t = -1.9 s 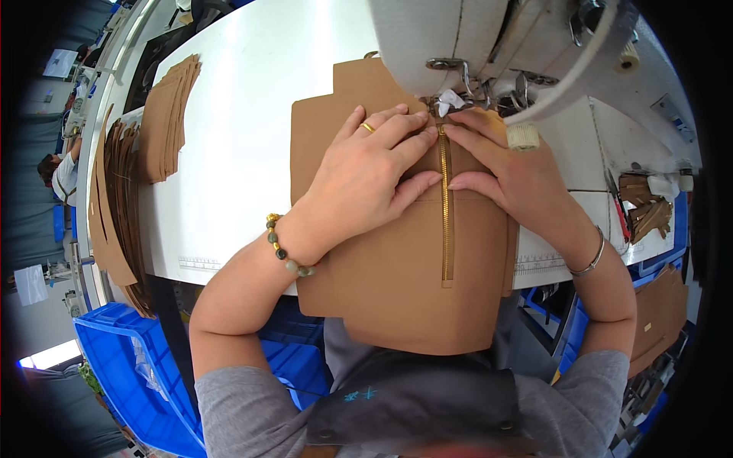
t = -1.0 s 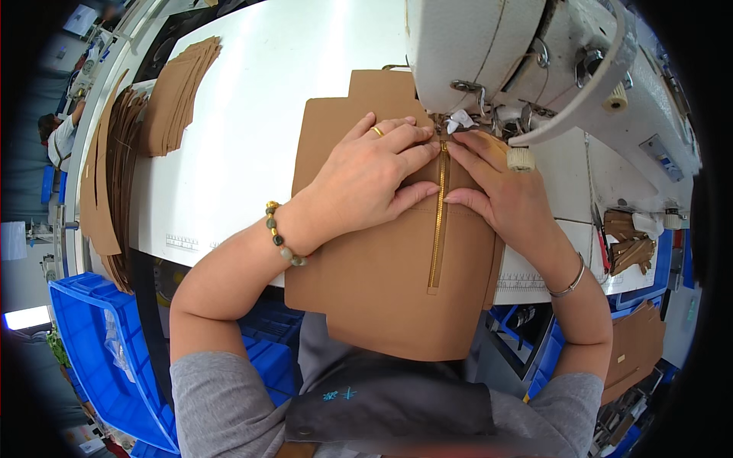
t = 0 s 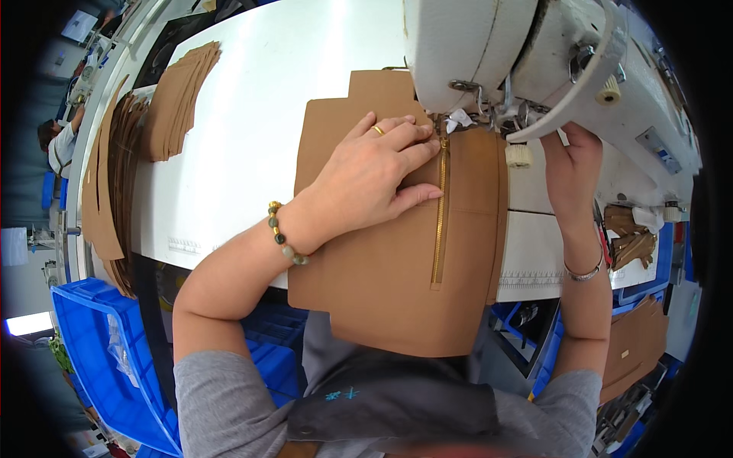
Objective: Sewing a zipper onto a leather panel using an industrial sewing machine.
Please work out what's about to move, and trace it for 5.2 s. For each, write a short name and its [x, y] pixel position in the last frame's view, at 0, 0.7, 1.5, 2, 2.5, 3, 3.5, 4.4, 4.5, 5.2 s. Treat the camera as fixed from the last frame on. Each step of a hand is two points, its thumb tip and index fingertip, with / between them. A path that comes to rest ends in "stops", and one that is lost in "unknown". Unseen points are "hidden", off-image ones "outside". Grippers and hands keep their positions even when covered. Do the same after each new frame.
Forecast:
brown leather panel with gold zipper: [401, 211] [402, 212] [401, 212] [402, 211] [401, 208] [400, 201] [402, 198] [401, 194] [401, 194] [405, 185]
left hand: [432, 193]/[433, 144] [427, 204]/[432, 147] [427, 221]/[434, 158] [433, 217]/[436, 155] [431, 215]/[435, 150] [432, 208]/[434, 144] [433, 204]/[432, 144] [431, 197]/[430, 143] [429, 202]/[428, 144] [406, 244]/[406, 237]
right hand: [533, 116]/[524, 111] [445, 201]/[449, 155] [444, 201]/[448, 161] [449, 199]/[451, 155] [448, 194]/[449, 150] [448, 188]/[448, 146] [448, 182]/[448, 141] [455, 168]/[453, 136] [457, 169]/[455, 138] [474, 273]/[482, 263]

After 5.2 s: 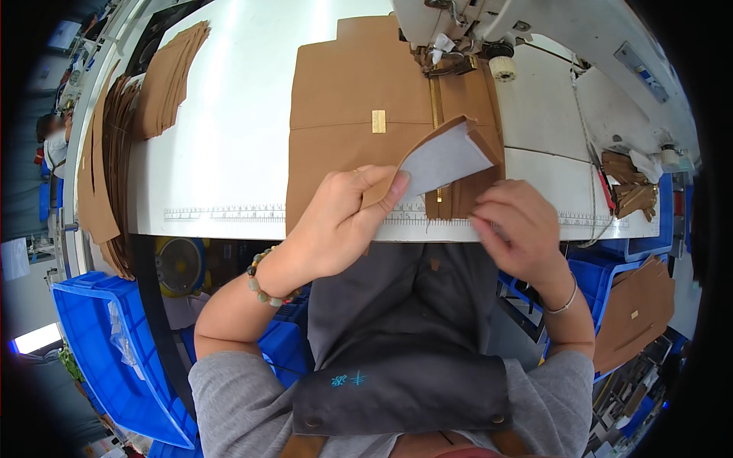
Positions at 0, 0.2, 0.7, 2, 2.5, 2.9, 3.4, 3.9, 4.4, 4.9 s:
brown leather panel with gold zipper: [396, 128] [394, 129] [392, 128] [397, 136] [396, 136] [398, 134] [397, 133] [393, 134] [394, 117] [394, 94]
left hand: [403, 185]/[402, 183] [404, 178]/[403, 184] [404, 180]/[407, 182] [410, 251]/[437, 213] [424, 280]/[437, 216] [423, 257]/[436, 213] [427, 213]/[433, 138] [426, 222]/[421, 136] [426, 197]/[423, 116] [426, 165]/[420, 89]
right hand: [476, 216]/[483, 203] [443, 225]/[444, 205] [450, 230]/[442, 208] [453, 254]/[439, 237] [469, 262]/[466, 248] [464, 226]/[464, 202] [451, 243]/[447, 207] [447, 210]/[432, 133] [451, 197]/[445, 135] [446, 177]/[440, 118]

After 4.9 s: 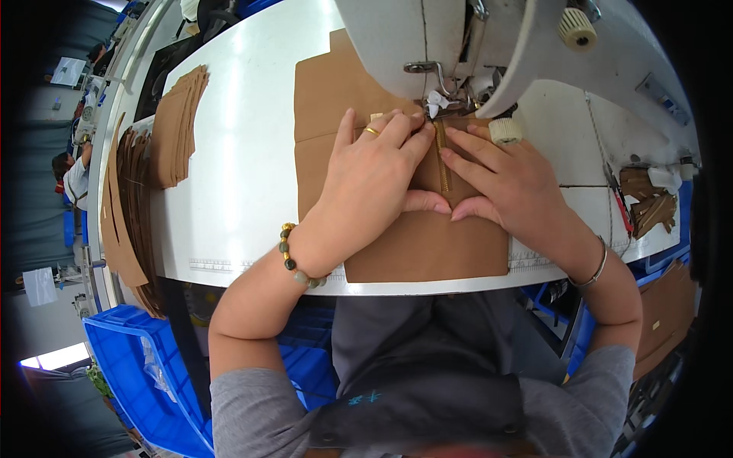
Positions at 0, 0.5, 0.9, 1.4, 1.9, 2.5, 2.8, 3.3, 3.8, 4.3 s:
brown leather panel with gold zipper: [400, 134] [399, 133] [396, 111] [396, 111] [393, 96] [388, 87] [388, 86] [386, 81] [385, 79] [387, 75]
left hand: [437, 206]/[425, 126] [438, 208]/[428, 153] [435, 182]/[424, 131] [435, 227]/[428, 170] [437, 202]/[430, 148] [436, 189]/[430, 136] [436, 189]/[430, 137] [437, 177]/[429, 127] [436, 173]/[428, 124] [438, 171]/[432, 125]
right hand: [459, 216]/[449, 156] [460, 222]/[454, 174] [454, 201]/[447, 151] [455, 205]/[451, 168] [454, 195]/[446, 147] [480, 157]/[460, 128] [457, 179]/[451, 138] [455, 176]/[447, 132] [456, 174]/[447, 129] [457, 170]/[449, 128]

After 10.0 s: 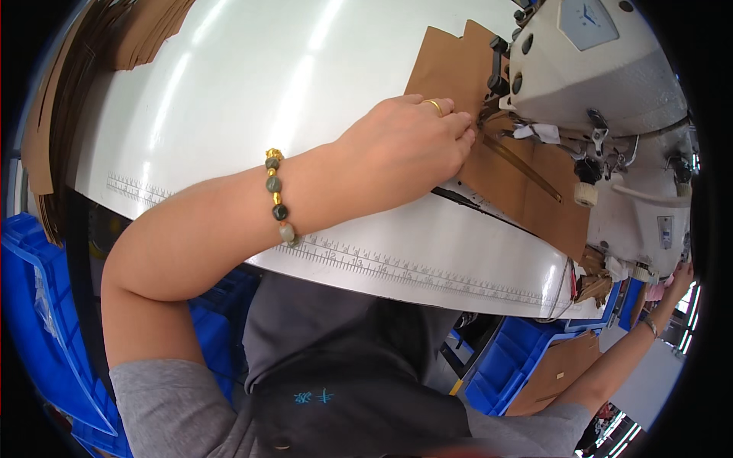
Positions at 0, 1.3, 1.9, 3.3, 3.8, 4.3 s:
left hand: [424, 154]/[465, 129] [450, 150]/[465, 134] [445, 151]/[466, 132] [441, 171]/[456, 136] [439, 169]/[457, 135] [443, 162]/[452, 131]
right hand: [685, 259]/[683, 255] [659, 269]/[656, 261] [650, 286]/[648, 278] [465, 180]/[483, 164] [465, 178]/[484, 163] [466, 173]/[482, 162]

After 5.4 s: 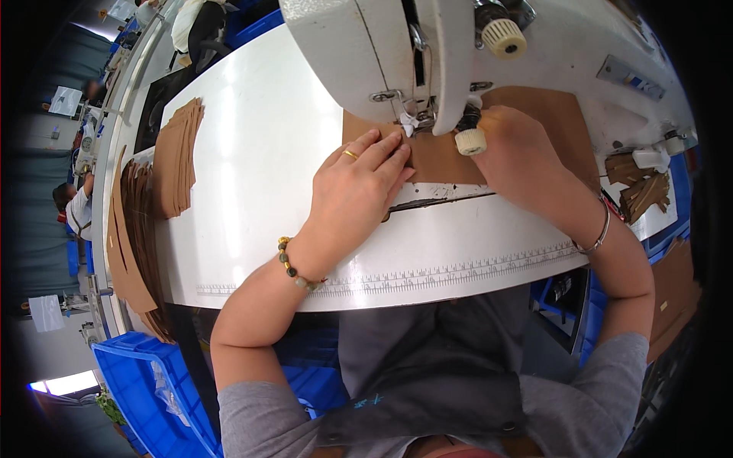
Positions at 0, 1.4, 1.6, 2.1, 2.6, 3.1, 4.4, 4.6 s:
brown leather panel with gold zipper: [475, 128] [476, 222] [474, 216] [469, 212] [469, 212] [468, 209] [461, 202] [463, 201]
left hand: [407, 172]/[402, 148] [416, 211]/[410, 160] [414, 206]/[407, 154] [417, 218]/[406, 155] [422, 220]/[416, 157] [420, 216]/[414, 153] [414, 284]/[423, 270] [418, 285]/[430, 268]
right hand: [464, 149]/[474, 142] [437, 212]/[438, 169] [444, 208]/[454, 162] [439, 238]/[432, 159] [442, 236]/[433, 157] [442, 230]/[436, 153] [491, 304]/[454, 268] [491, 304]/[456, 267]

